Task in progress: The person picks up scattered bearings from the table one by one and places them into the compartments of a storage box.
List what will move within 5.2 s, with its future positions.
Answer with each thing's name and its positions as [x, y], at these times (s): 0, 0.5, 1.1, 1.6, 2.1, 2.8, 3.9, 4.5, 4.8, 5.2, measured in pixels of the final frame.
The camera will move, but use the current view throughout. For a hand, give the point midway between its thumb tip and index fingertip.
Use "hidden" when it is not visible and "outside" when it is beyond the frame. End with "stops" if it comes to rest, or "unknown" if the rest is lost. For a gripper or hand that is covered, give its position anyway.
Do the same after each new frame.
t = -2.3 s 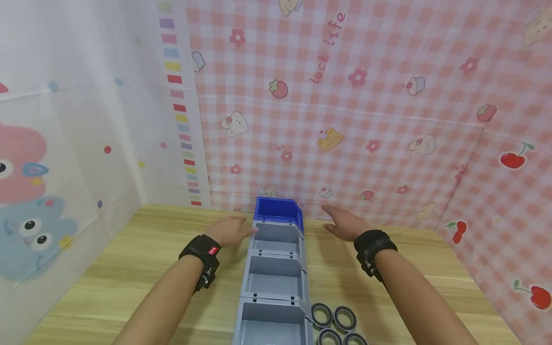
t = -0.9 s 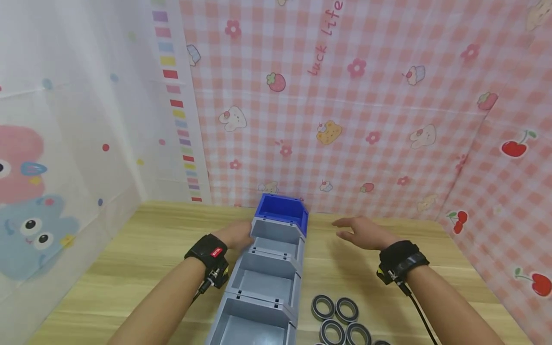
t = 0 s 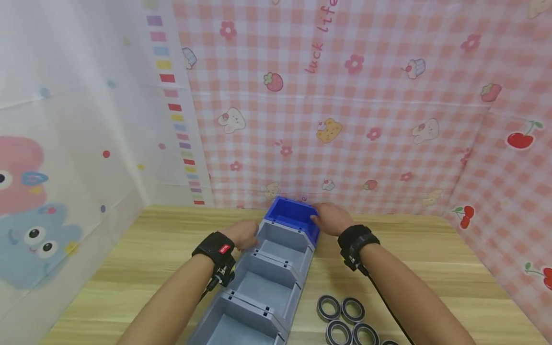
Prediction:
gray and blue four-compartment storage box: [271, 264] [269, 267] [269, 270] [263, 267] [261, 262] [271, 261] [277, 259] [279, 260] [285, 259] [295, 258]
left hand: [256, 240] [259, 237] [264, 229] [269, 222] [272, 221] [284, 221] [279, 221] [197, 247] [202, 244] [216, 236]
right hand: [308, 211] [315, 209] [325, 222] [331, 228] [336, 235] [350, 247] [362, 257] [362, 260] [368, 262] [379, 267]

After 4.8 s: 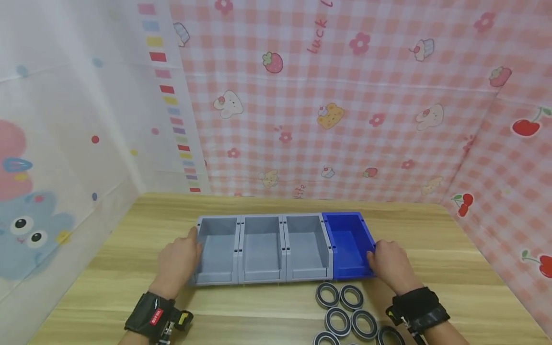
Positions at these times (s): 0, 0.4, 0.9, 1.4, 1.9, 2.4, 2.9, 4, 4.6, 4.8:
gray and blue four-compartment storage box: [284, 249] [294, 247] [299, 246] stops
black and silver ring bearing: [390, 338] [390, 338] [390, 338] [390, 338] [390, 338] [391, 339] [390, 339] [393, 328] [383, 310] [382, 303]
left hand: [200, 235] [214, 226] stops
right hand: [368, 251] [379, 257] [383, 256] [383, 255] [380, 292] [375, 321] [372, 331] [375, 320] [369, 303] [367, 293]

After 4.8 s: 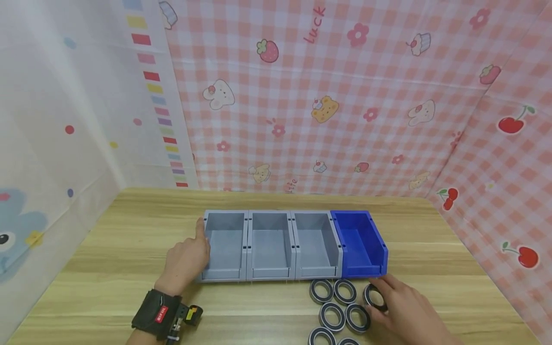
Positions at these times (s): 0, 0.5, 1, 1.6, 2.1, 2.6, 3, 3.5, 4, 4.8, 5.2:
black and silver ring bearing: [376, 298] [373, 287] [371, 276] [365, 266] [363, 257] [359, 250] [356, 246] [351, 239] [348, 233] hidden hidden
right hand: [361, 288] [359, 279] [359, 271] [354, 262] [352, 252] [350, 246] [347, 242] [342, 237] [340, 233] stops

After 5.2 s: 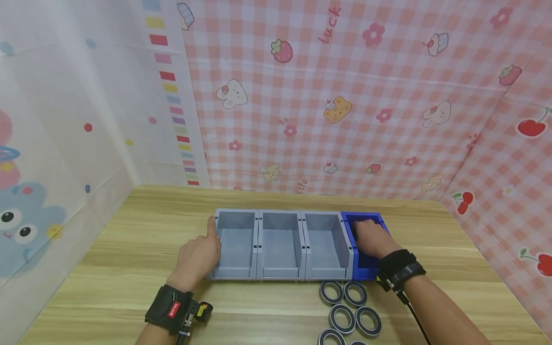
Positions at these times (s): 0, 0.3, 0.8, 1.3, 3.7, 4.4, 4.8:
black and silver ring bearing: [358, 343] [358, 343] [358, 343] [358, 343] outside [361, 343] [372, 328]
right hand: [350, 232] [350, 231] [356, 245] [355, 287] outside outside [353, 325]

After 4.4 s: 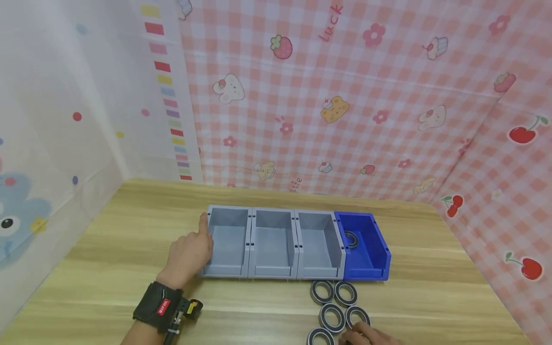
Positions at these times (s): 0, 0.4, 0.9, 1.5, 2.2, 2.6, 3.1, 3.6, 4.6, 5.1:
black and silver ring bearing: [349, 341] [361, 327] [363, 291] [365, 268] [360, 256] [358, 252] [355, 250] [355, 251] stops
right hand: outside [343, 324] [348, 284] [352, 262] [349, 251] [349, 249] [347, 249] [347, 248] [348, 248] [351, 282]

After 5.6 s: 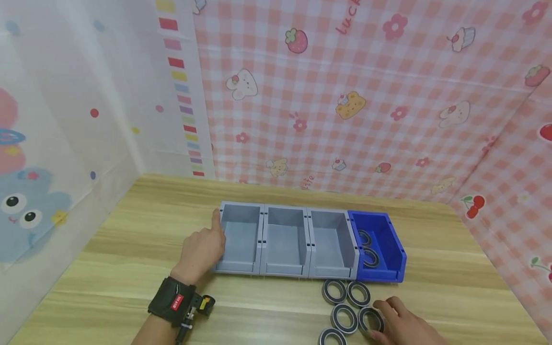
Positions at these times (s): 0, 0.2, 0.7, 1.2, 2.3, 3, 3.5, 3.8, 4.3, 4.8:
black and silver ring bearing: [371, 321] [370, 322] [371, 322] [371, 323] [354, 292] [341, 268] [336, 252] [334, 245] [327, 239] [322, 233]
right hand: [362, 317] [358, 320] [355, 318] [356, 318] [341, 285] [328, 261] [325, 245] [323, 239] [319, 234] [315, 229]

